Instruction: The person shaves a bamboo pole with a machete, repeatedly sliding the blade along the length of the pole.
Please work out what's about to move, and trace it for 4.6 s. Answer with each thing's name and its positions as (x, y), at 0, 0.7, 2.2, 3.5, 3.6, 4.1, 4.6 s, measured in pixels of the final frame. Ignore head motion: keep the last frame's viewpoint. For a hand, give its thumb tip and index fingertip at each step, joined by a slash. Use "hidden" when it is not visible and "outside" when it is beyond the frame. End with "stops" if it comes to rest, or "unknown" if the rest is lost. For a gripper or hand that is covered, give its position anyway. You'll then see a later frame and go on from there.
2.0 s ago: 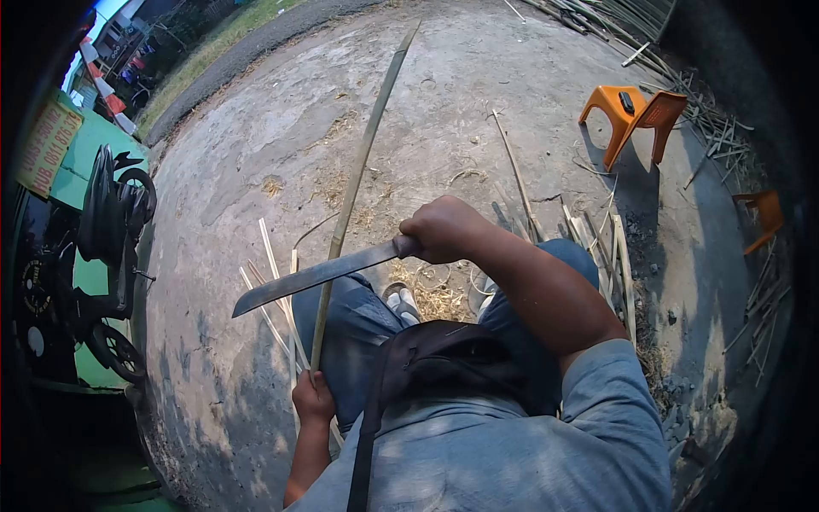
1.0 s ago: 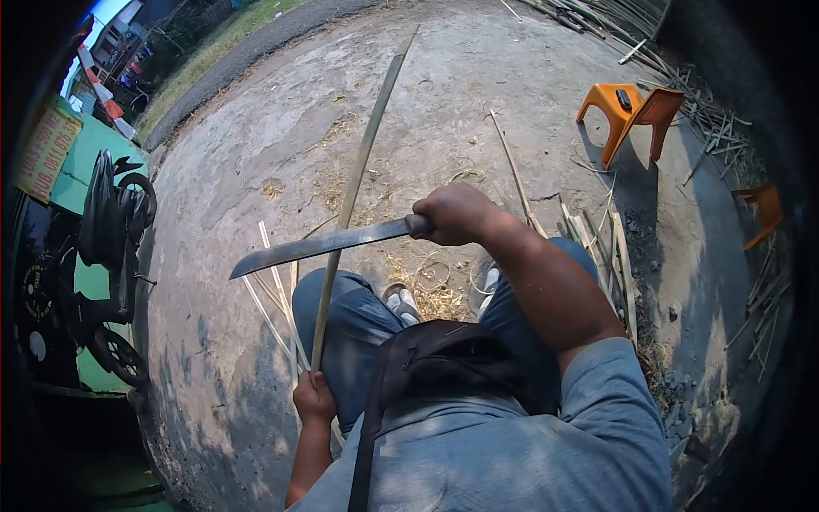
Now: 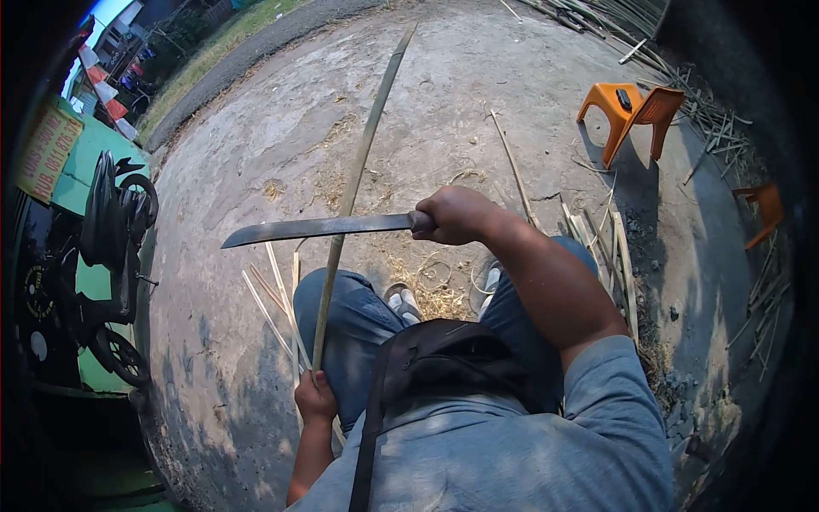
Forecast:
machete: (330, 227) (329, 227) (331, 249) (330, 258) stops
right hand: (420, 237)/(425, 226) (419, 237)/(425, 225) (421, 243)/(421, 235) (417, 253)/(420, 242) stops

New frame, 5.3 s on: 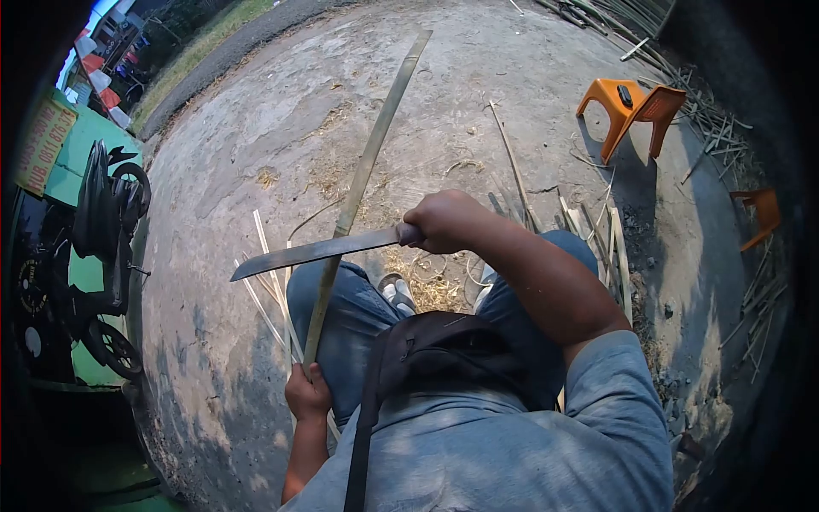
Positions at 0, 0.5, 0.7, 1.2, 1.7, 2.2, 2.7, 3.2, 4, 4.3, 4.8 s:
machete: (329, 248) (325, 238) (325, 256) (327, 263) (323, 261) (324, 252) (330, 219) (339, 175) (327, 218) (320, 251) (328, 260)
left hand: (315, 361)/(309, 374) (315, 361)/(309, 375) (315, 361)/(309, 373) (316, 362)/(309, 374) (315, 362)/(310, 373) (315, 362)/(309, 374) (315, 361)/(309, 373) (315, 361)/(309, 374) (314, 362)/(310, 374) (311, 369)/(308, 380) (310, 378)/(310, 392)
right hand: (416, 245)/(418, 234) (418, 237)/(419, 231) (416, 243)/(418, 235) (417, 246)/(418, 238) (414, 247)/(417, 238) (416, 244)/(420, 235) (421, 232)/(425, 222) (423, 208)/(430, 201) (420, 229)/(424, 221) (417, 233)/(416, 227) (420, 240)/(420, 232)

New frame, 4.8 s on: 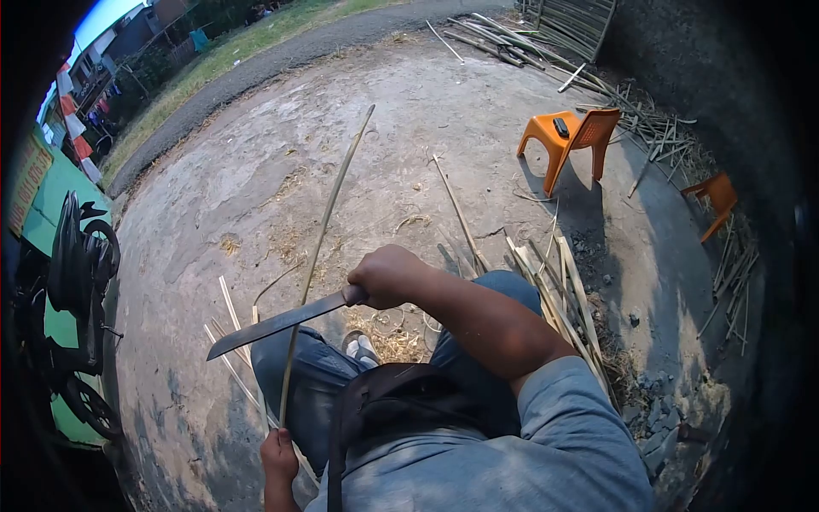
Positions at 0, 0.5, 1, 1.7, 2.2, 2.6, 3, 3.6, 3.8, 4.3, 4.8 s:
machete: (288, 319) (284, 320) (286, 286) (288, 290) (298, 237) (279, 290) (279, 303) (279, 299) (281, 300) (279, 317) (288, 247)
right hand: (367, 295)/(366, 289) (366, 297)/(362, 293) (371, 284)/(370, 281) (376, 283)/(372, 279) (377, 261)/(374, 257) (368, 280)/(366, 275) (369, 289)/(365, 284) (368, 289)/(368, 284) (369, 279)/(367, 276) (365, 296)/(366, 291) (372, 271)/(371, 265)

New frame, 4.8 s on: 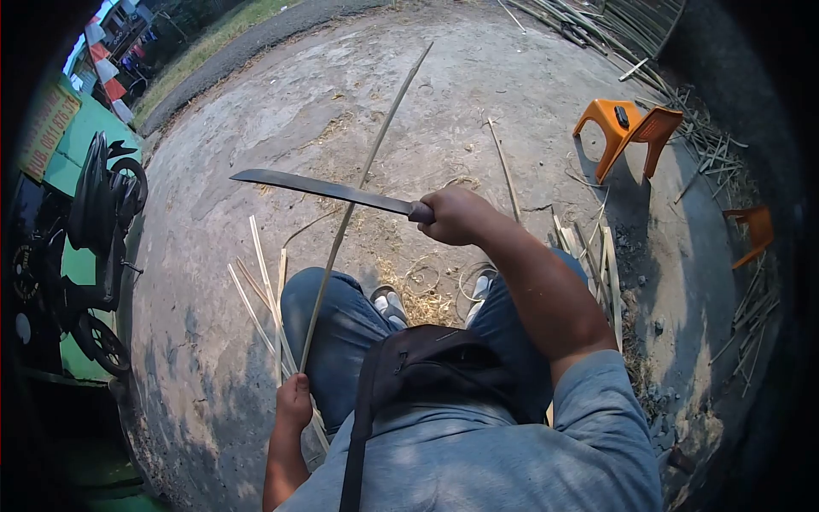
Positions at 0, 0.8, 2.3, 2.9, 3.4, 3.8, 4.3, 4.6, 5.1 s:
machete: (334, 191) (319, 201) (305, 283) (311, 238) (342, 163) (307, 262) (312, 217) (307, 229) (308, 260)
long bamboo strip: (351, 210) (353, 193) (357, 207) (355, 208) (356, 214) (355, 206) stops
right hand: (424, 228)/(424, 221) (406, 236)/(418, 218) (383, 275)/(400, 252) (388, 253)/(407, 235) (403, 206)/(421, 202) (382, 263)/(402, 243) (386, 244)/(403, 229) (385, 243)/(403, 227) (385, 265)/(402, 243)

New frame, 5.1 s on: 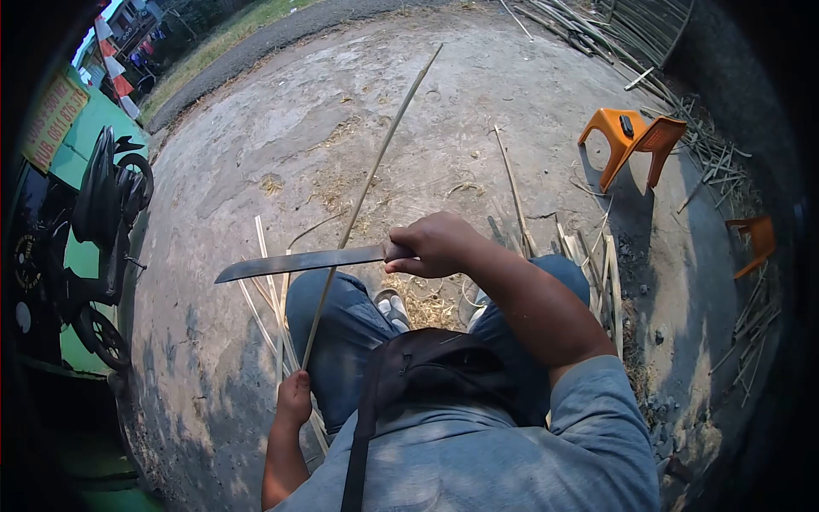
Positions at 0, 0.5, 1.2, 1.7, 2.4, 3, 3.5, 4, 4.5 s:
machete: (315, 260) (327, 197) (332, 191) (325, 201) (323, 219) (320, 249) (321, 252) (319, 240) (342, 193)
long bamboo strip: (360, 205) (356, 208) (355, 210) (353, 212) (360, 210) (364, 213) (366, 213) (365, 213) (368, 222)
right hand: (391, 267)/(408, 246) (398, 235)/(416, 224) (400, 229)/(417, 218) (399, 230)/(417, 219) (393, 243)/(412, 229) (391, 261)/(411, 243) (392, 263)/(411, 244) (393, 258)/(413, 241) (406, 228)/(426, 218)

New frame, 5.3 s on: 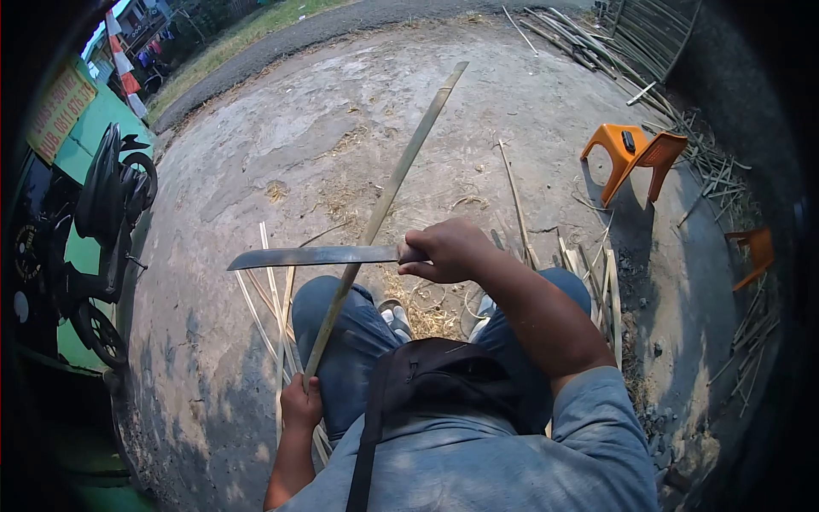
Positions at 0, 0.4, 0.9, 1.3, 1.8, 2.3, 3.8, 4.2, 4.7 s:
machete: (326, 255) (371, 169) (340, 225) (326, 242) (354, 192) (355, 201) (357, 197) (352, 195) (330, 257)
right hand: (405, 268)/(423, 249) (421, 217)/(440, 212) (413, 248)/(430, 234) (411, 259)/(427, 244) (435, 231)/(437, 225) (441, 231)/(440, 226) (437, 234)/(436, 227) (436, 232)/(433, 226) (425, 255)/(427, 250)

